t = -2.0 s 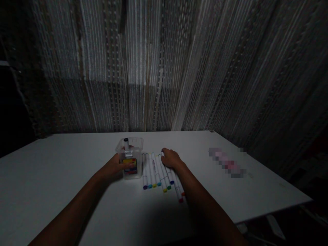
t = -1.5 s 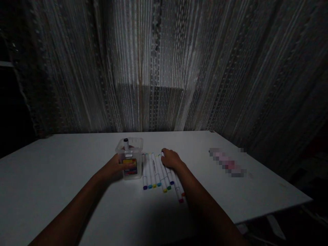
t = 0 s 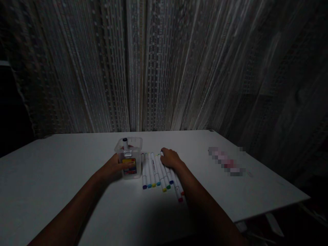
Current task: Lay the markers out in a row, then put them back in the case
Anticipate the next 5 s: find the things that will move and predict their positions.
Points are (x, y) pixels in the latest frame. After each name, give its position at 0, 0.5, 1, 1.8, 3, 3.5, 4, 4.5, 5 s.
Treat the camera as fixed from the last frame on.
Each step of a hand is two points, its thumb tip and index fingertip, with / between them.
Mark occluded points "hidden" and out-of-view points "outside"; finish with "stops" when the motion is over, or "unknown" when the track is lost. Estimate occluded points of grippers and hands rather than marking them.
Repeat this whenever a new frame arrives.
white marker with yellow caps: (160, 174) (160, 174) (160, 174) (160, 174) (160, 174) (160, 174) (160, 174) (159, 169) (158, 167)

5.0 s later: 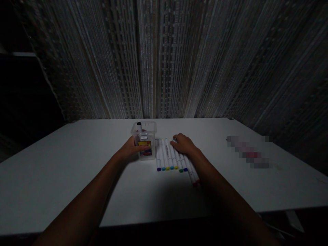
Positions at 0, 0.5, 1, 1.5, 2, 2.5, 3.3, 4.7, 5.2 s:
white marker with pink caps: (189, 169) (189, 169) (189, 169) (189, 169) (189, 169) (189, 169) (189, 169) (183, 152) (183, 152)
white marker with orange caps: (192, 167) (192, 167) (192, 167) (192, 167) (192, 167) (192, 167) (192, 167) (189, 158) (190, 157)
right hand: (171, 142)/(173, 139) (174, 141)/(174, 137) (176, 141)/(176, 138) (174, 141)/(176, 138) (174, 140)/(175, 138) (176, 141)/(176, 138) (183, 145)/(186, 142) (179, 140)/(183, 139) (180, 140)/(183, 139)

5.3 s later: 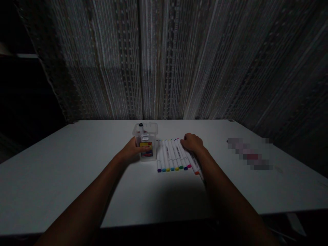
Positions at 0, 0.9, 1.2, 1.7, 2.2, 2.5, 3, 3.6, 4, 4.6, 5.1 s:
white marker with green caps: (197, 167) (197, 167) (197, 167) (194, 159) (194, 158) (193, 156) (192, 155) stops
white marker with dark red caps: hidden (200, 163) (200, 163) (199, 159) stops
right hand: (182, 141)/(184, 140) (191, 146)/(189, 141) (191, 146)/(189, 139) (187, 143)/(189, 141) (184, 144)/(187, 142) (186, 143)/(188, 141) stops

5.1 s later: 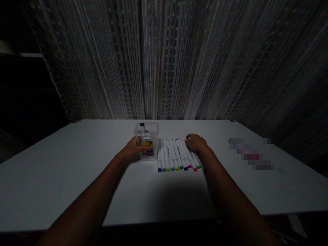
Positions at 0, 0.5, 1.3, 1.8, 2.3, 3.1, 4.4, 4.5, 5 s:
right hand: (187, 141)/(186, 139) (184, 141)/(184, 139) (181, 142)/(180, 139) (179, 142)/(178, 138) (186, 140)/(186, 135) (188, 141)/(187, 139) stops

